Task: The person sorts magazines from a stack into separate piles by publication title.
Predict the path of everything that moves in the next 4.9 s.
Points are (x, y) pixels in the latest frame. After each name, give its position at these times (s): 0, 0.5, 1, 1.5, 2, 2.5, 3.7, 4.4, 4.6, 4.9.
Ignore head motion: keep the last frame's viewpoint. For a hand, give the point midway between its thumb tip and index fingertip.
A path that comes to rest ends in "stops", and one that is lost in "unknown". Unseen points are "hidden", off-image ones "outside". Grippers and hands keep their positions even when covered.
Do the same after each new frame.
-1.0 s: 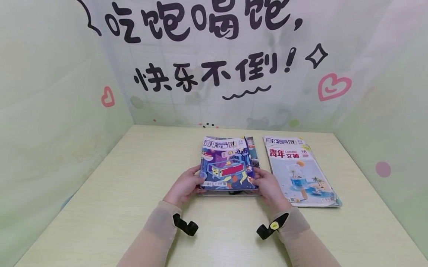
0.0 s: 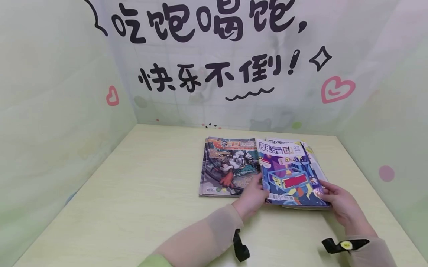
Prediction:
purple illustrated magazine: (290, 173) (305, 184) stops
left hand: (258, 181) (279, 191) (279, 199) (253, 178) (215, 164) (201, 169) stops
right hand: (310, 187) (328, 197) (330, 197) (292, 174) (250, 170) (249, 173) unknown

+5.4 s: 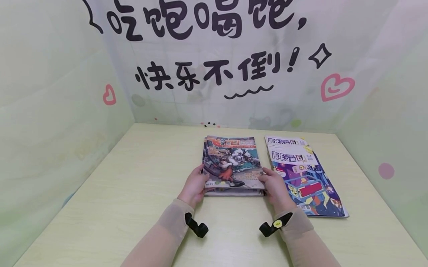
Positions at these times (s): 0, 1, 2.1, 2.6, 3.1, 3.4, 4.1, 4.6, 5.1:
comic magazine with orange title: (233, 163) (204, 155) (165, 161) stops
left hand: (199, 168) (169, 162) unknown
right hand: (253, 171) (223, 164) (178, 172) (189, 170) (228, 164) (242, 165) (246, 173) stops

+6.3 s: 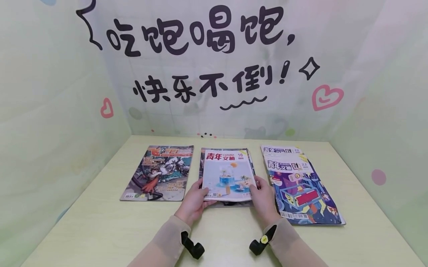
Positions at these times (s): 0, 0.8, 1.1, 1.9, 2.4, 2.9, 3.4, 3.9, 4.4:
white magazine with blue popsicle: (228, 175) (229, 176) (229, 174) (264, 180) (299, 190) (305, 198) stops
left hand: (199, 182) (198, 184) (199, 182) (234, 190) (270, 201) (277, 211) (266, 208) (232, 185) (205, 171)
right hand: (245, 179) (245, 184) (247, 182) (285, 190) (320, 204) unknown

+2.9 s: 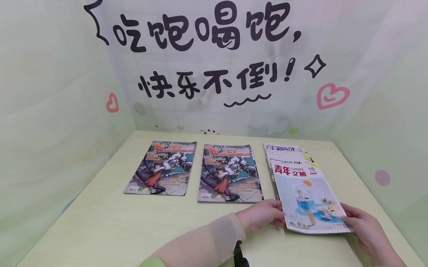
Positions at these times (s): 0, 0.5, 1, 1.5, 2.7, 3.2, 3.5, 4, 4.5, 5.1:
left hand: (278, 208) (267, 206) (234, 181) (208, 167) (196, 177) (195, 177) (195, 177) (196, 177) (196, 175) (198, 174)

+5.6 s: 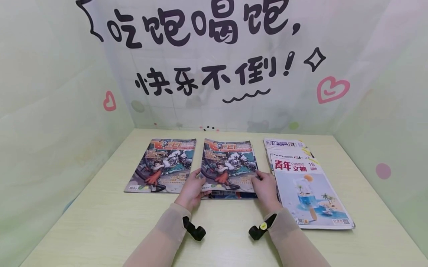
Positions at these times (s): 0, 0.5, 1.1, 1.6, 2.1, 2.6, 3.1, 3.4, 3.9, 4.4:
comic magazine with orange title: (229, 166) (229, 166) (229, 167) (229, 169) (230, 169) (224, 161) (192, 163) (170, 162) (162, 171) (162, 173)
left hand: (196, 173) (195, 173) (195, 172) (197, 171) (195, 172) (188, 168) (157, 170) (135, 171) (126, 176) (135, 171)
right hand: (248, 173) (248, 171) (249, 173) (250, 171) (250, 175) (244, 171) (212, 171) (189, 173) (176, 182) (179, 184)

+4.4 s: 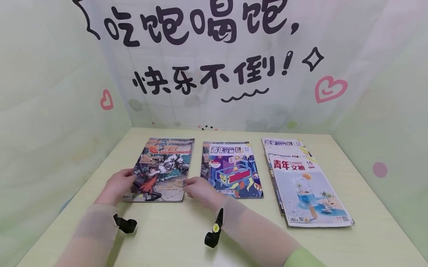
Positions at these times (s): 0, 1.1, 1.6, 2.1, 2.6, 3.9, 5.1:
left hand: (132, 171) (205, 168) (207, 174) (207, 173) (203, 171) stops
right hand: (178, 184) (240, 169) (245, 173) (244, 174) (244, 173) (248, 171) (248, 174)

